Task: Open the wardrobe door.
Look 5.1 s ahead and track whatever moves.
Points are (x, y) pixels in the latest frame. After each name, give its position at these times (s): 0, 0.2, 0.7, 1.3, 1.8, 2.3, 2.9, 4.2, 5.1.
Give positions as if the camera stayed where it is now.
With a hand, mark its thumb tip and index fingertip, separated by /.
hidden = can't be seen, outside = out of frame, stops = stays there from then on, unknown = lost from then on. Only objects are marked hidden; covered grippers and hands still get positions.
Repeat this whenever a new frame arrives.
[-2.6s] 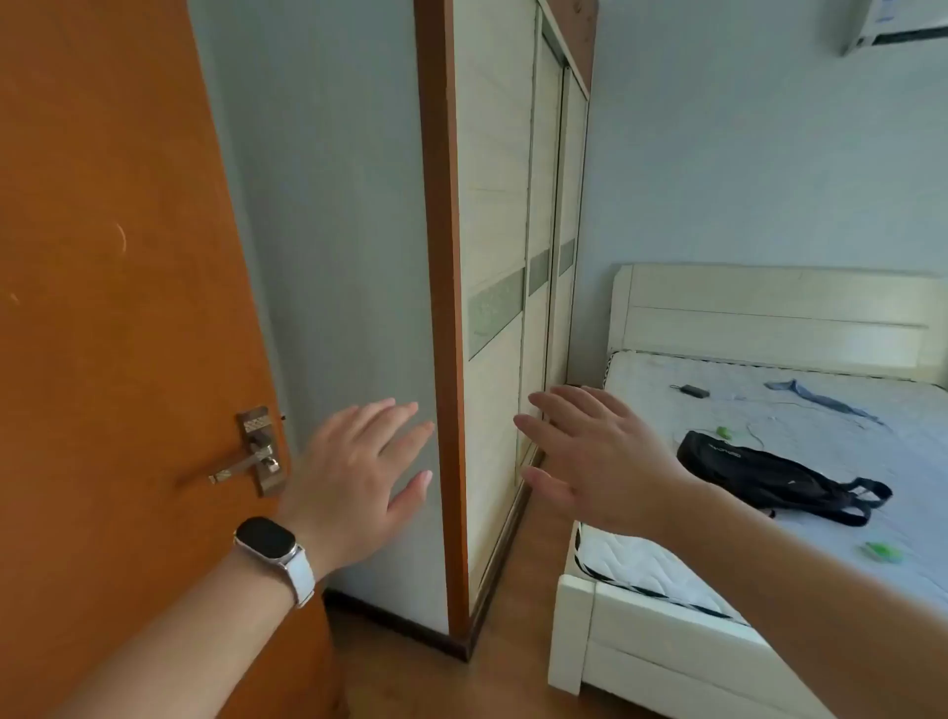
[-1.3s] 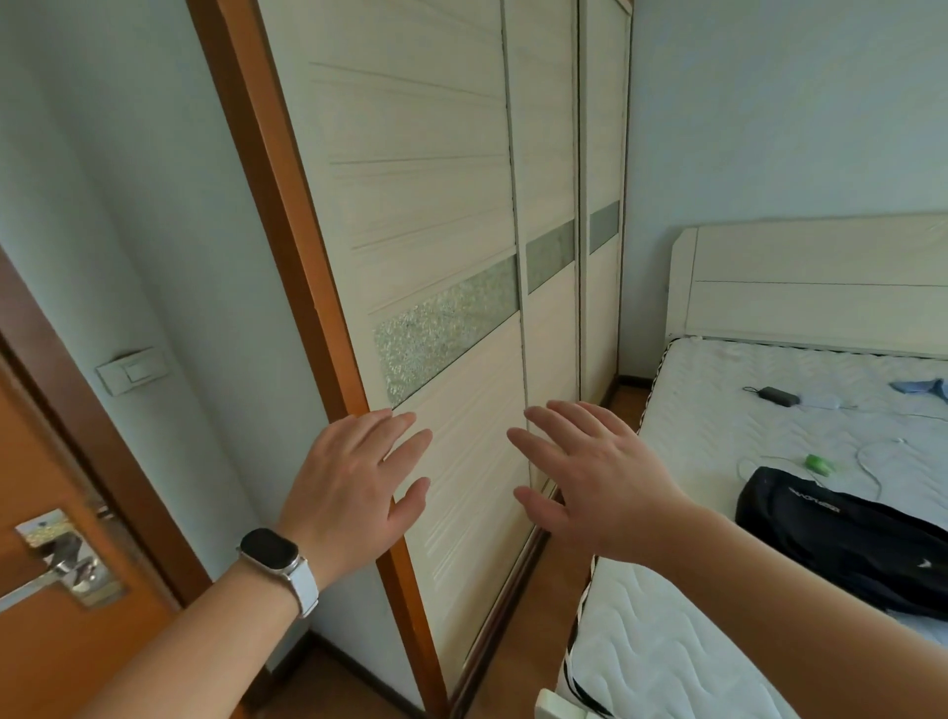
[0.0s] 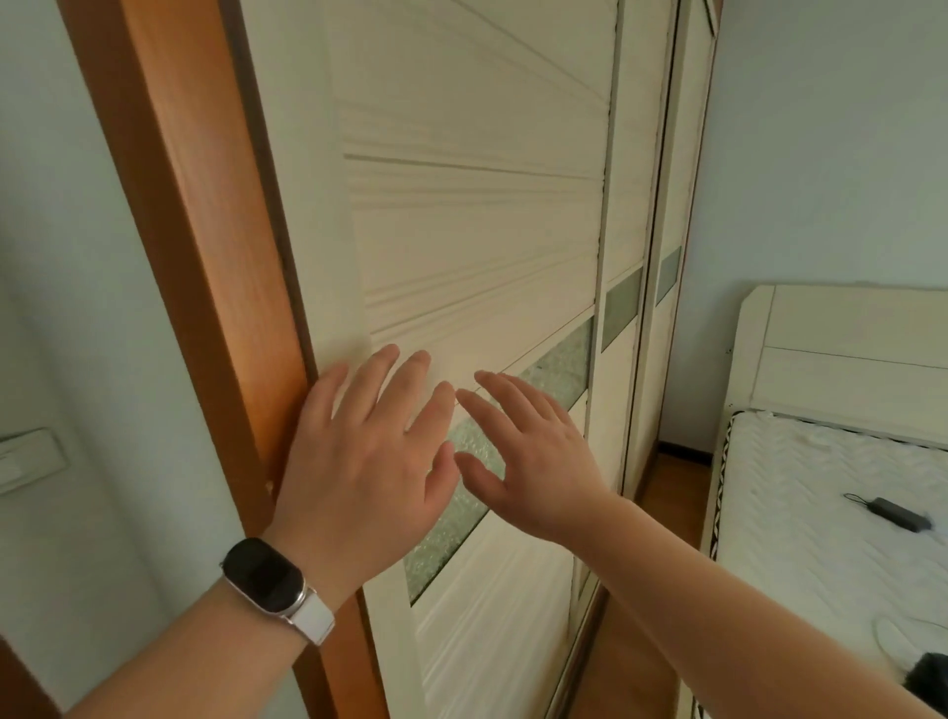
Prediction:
cream sliding wardrobe door: (489, 304) (475, 307) (476, 322) (493, 319) (519, 308) (546, 303) (570, 287) (599, 279) (616, 264)
left hand: (441, 442)/(430, 392) (433, 419)/(421, 373) (423, 409)/(392, 375) (424, 414)/(407, 364) (460, 378)/(448, 347) (499, 354)/(490, 326) (539, 328)/(534, 305) (575, 308)/(568, 294) (601, 290)/(593, 280)
right hand: (456, 448)/(463, 390) (435, 416)/(441, 360) (417, 408)/(424, 347) (420, 400)/(430, 341) (463, 372)/(472, 321) (509, 343)/(513, 303) (548, 320)/(549, 288) (578, 302)/(579, 276) (600, 287)/(601, 265)

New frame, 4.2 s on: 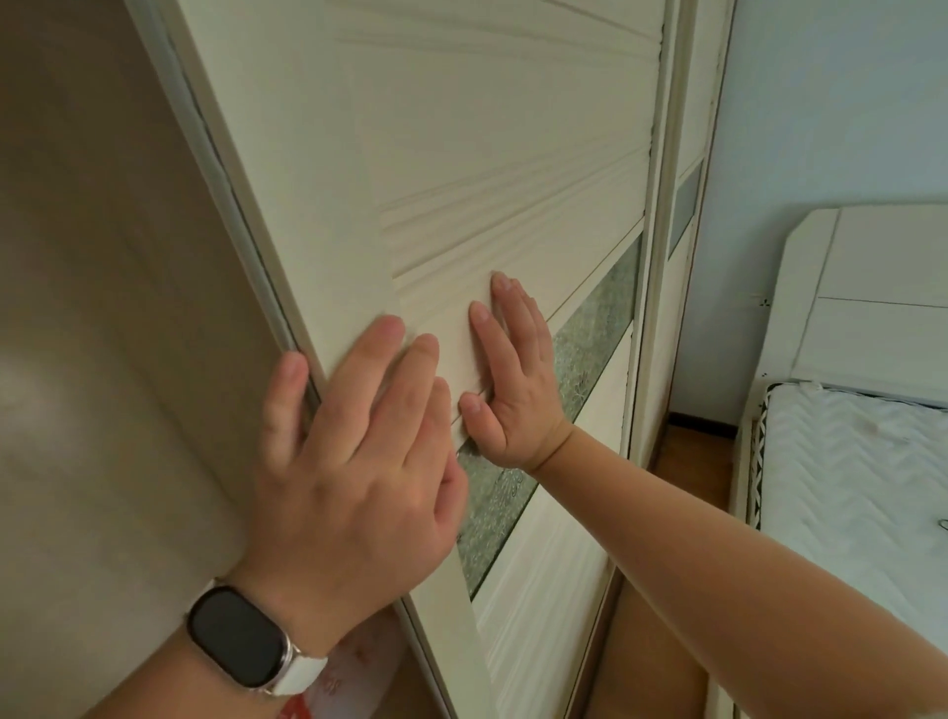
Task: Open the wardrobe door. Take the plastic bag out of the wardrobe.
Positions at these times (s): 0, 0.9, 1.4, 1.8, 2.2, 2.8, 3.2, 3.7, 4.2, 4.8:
cream sliding wardrobe door: (541, 274) (588, 225) (598, 227) (594, 242) (594, 242) hidden hidden hidden hidden hidden
white plastic bag with red print: (348, 674) (348, 674) (348, 674) (348, 674) (348, 674) (348, 674) (348, 674) (348, 674) (357, 657) (363, 659)
left hand: (432, 423)/(411, 376) (538, 314)/(520, 287) (547, 338)/(536, 306) (473, 468)/(463, 413) (297, 659)/(283, 597) outside outside outside outside outside
right hand: (462, 374)/(470, 293) (544, 292)/(548, 238) (551, 301)/(558, 249) (531, 435)/(523, 382) (368, 635)/(350, 564) outside/(215, 707) outside/(230, 713) outside outside outside

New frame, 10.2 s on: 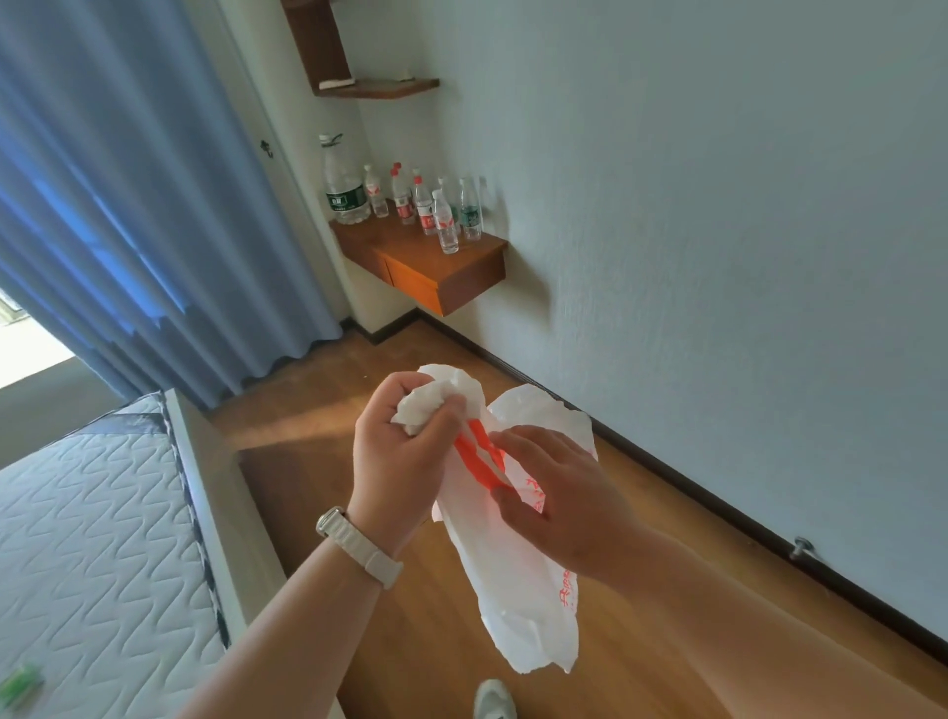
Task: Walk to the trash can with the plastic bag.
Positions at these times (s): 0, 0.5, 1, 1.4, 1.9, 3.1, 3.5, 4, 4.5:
white plastic bag with red print: (507, 519) (455, 373) (401, 305) (418, 251) (388, 226) (244, 216) (233, 198) (188, 211) (104, 223)
left hand: (452, 392)/(447, 384) (414, 281)/(408, 278) (363, 243)/(359, 239) (381, 204)/(381, 198) (352, 191)/(352, 187) (208, 188)/(206, 190) (195, 175)/(193, 175) (147, 189)/(145, 190) (56, 203)/(53, 204)
right hand: (492, 486)/(489, 442) (449, 353)/(450, 327) (398, 294)/(395, 275) (409, 247)/(404, 235) (378, 227)/(370, 219) (238, 217)/(229, 212) (223, 206)/(211, 199) (180, 218)/(166, 212) (99, 232)/(83, 227)

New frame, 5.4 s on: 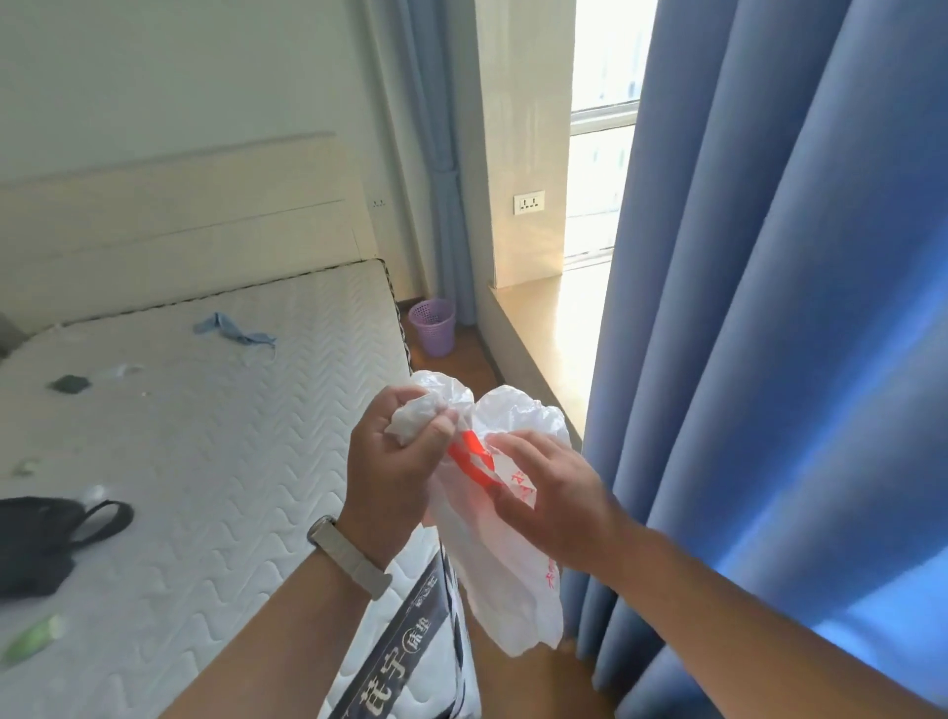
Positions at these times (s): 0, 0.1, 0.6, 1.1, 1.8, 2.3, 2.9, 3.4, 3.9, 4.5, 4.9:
white plastic bag with red print: (496, 511) (515, 484) (504, 383) (460, 282) (449, 224) (442, 195) (410, 182) (397, 180) (394, 178) (400, 199) (403, 225)
left hand: (449, 412)/(442, 406) (462, 393)/(455, 387) (469, 307)/(463, 305) (435, 228)/(429, 228) (431, 184)/(425, 185) (429, 163)/(425, 162) (396, 159)/(392, 158) (383, 157)/(381, 157) (381, 155)/(378, 155) (389, 182)/(387, 182) (396, 210)/(394, 210)
right hand: (483, 483)/(482, 439) (498, 456)/(499, 419) (495, 367)/(493, 348) (462, 284)/(461, 270) (449, 231)/(445, 222) (445, 204)/(439, 196) (415, 189)/(413, 186) (403, 188)/(402, 185) (396, 182)/(394, 184) (404, 213)/(406, 209) (409, 236)/(410, 235)

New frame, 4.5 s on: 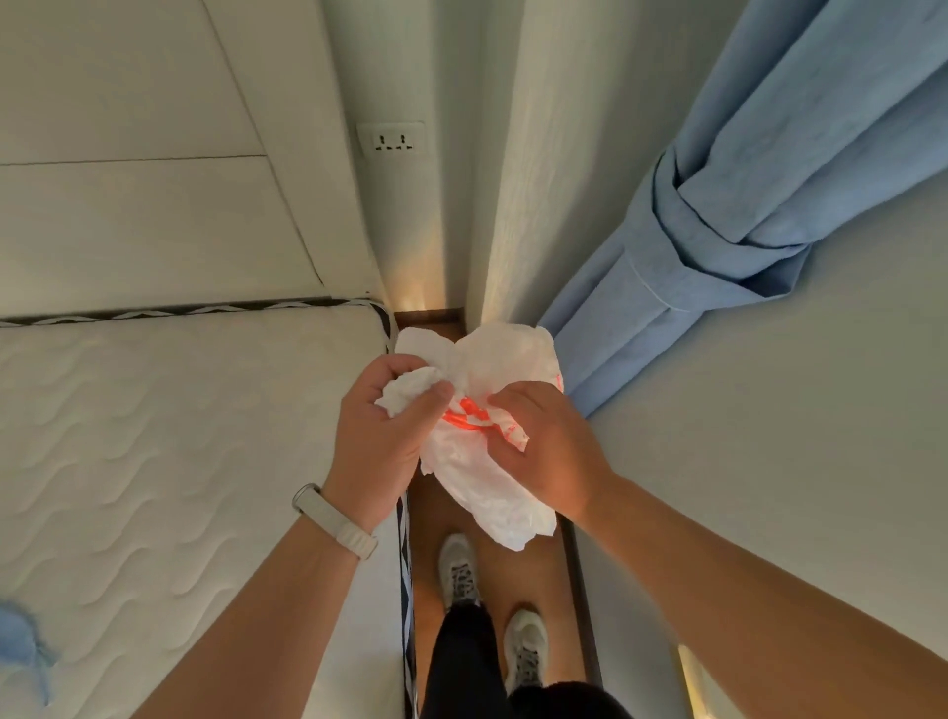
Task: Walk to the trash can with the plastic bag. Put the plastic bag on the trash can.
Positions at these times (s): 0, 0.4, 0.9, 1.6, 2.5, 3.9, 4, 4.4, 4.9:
white plastic bag with red print: (486, 430) (463, 391) (473, 412) (481, 439) (469, 457) (487, 459) (488, 458) (490, 456) (496, 455)
left hand: (452, 386)/(440, 368) (449, 361)/(443, 346) (480, 396)/(478, 390) (479, 433)/(481, 427) (466, 437)/(467, 436) (499, 442)/(502, 447) (495, 436)/(498, 439) (486, 429)/(488, 436) (477, 419)/(480, 425)
right hand: (486, 432)/(492, 406) (473, 402)/(478, 389) (477, 419)/(481, 418) (497, 448)/(498, 433) (486, 454)/(486, 452) (498, 438)/(493, 441) (499, 437)/(493, 440) (506, 434)/(501, 434) (542, 424)/(539, 418)

